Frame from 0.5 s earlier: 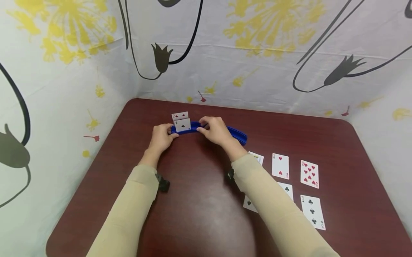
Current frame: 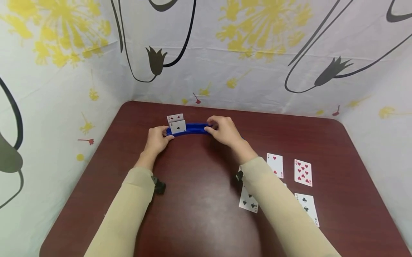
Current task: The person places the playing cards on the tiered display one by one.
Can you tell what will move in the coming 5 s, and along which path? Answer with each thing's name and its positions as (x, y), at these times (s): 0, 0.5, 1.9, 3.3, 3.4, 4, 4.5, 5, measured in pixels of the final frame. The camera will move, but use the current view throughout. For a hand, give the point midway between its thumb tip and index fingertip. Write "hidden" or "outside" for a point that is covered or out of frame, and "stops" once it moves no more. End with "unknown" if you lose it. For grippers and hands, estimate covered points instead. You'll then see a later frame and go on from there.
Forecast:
right hand: (209, 125) (217, 125) (245, 131) (275, 141) (277, 142) (289, 147) (296, 152) (302, 157)

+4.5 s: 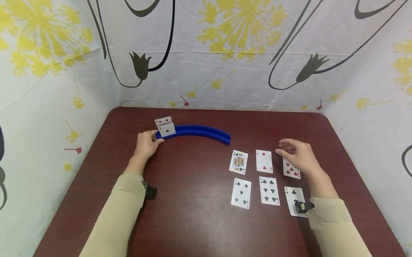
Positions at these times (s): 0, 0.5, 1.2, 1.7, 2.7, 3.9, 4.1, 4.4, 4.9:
nine of hearts playing card: (292, 168) (292, 168) (292, 168) (292, 166) (293, 163) (282, 142) (277, 140) (271, 136) (261, 132)
right hand: (282, 147) (287, 151) (292, 160) (292, 163) (297, 159) (289, 139) (285, 137) (279, 134) (268, 129)

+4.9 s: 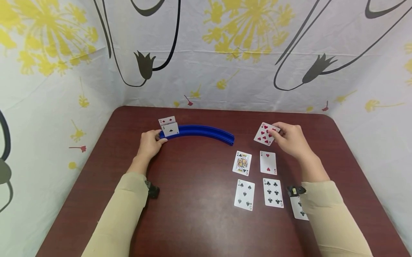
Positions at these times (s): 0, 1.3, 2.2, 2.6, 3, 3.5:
nine of hearts playing card: (267, 134) (246, 129) (230, 127) (224, 124) (219, 123) hidden
right hand: (273, 131) (253, 125) (236, 122) (229, 119) (224, 118) unknown

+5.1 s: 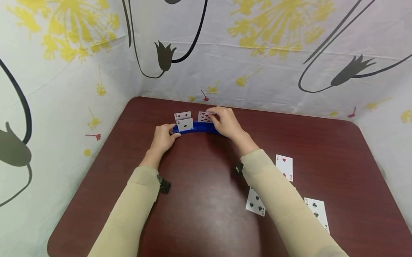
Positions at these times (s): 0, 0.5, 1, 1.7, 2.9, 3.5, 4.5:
right hand: (211, 113) (209, 112) (221, 116) (245, 121) (267, 131) (278, 137) (295, 148)

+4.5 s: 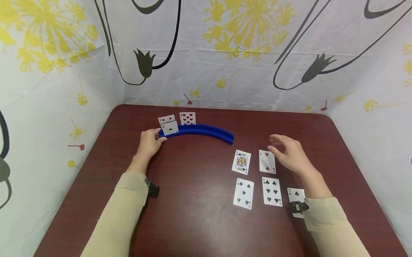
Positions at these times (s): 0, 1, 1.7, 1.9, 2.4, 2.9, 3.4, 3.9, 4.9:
right hand: (273, 142) (284, 158) (290, 170) (292, 175) (297, 190) (301, 195) (303, 197) (303, 197) (302, 190)

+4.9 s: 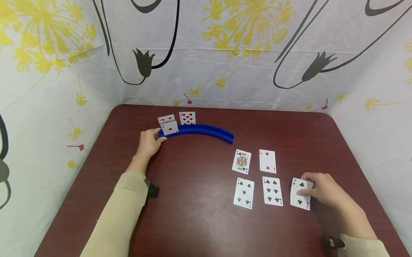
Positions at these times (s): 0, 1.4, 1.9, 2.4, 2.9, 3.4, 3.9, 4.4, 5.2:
three of clubs playing card: (301, 193) (293, 162) (287, 157) (276, 150) (263, 145) (254, 142) (244, 137) (234, 136) (220, 133)
right hand: (303, 190) (299, 160) (292, 154) (281, 148) (268, 142) (258, 139) (248, 134) (238, 132) (223, 129)

